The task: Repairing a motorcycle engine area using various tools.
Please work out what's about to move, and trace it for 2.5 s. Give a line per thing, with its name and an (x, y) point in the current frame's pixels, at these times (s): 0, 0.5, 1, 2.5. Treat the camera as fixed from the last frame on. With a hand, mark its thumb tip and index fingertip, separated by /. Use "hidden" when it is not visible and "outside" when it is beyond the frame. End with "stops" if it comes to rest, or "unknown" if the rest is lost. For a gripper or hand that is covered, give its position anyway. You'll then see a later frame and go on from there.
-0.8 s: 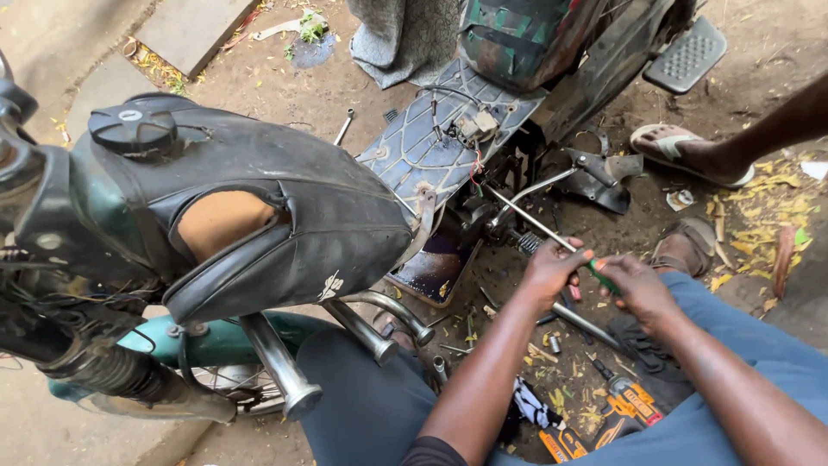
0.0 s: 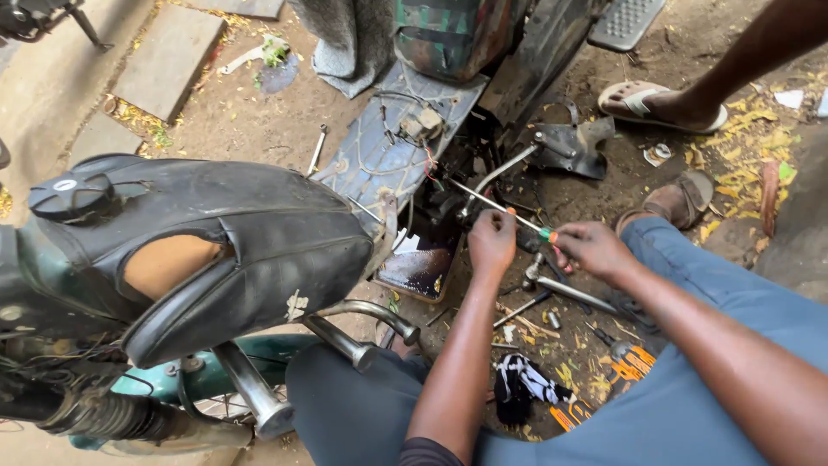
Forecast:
long screwdriver with green handle: (517, 219) (561, 214) (554, 204) (553, 200)
left hand: (514, 210)/(508, 220) (554, 221)/(558, 206) (557, 204)/(563, 199) (541, 196)/(533, 188)
right hand: (552, 238)/(549, 234) (584, 229)/(587, 225) (584, 224)/(586, 214) (567, 218)/(583, 213)

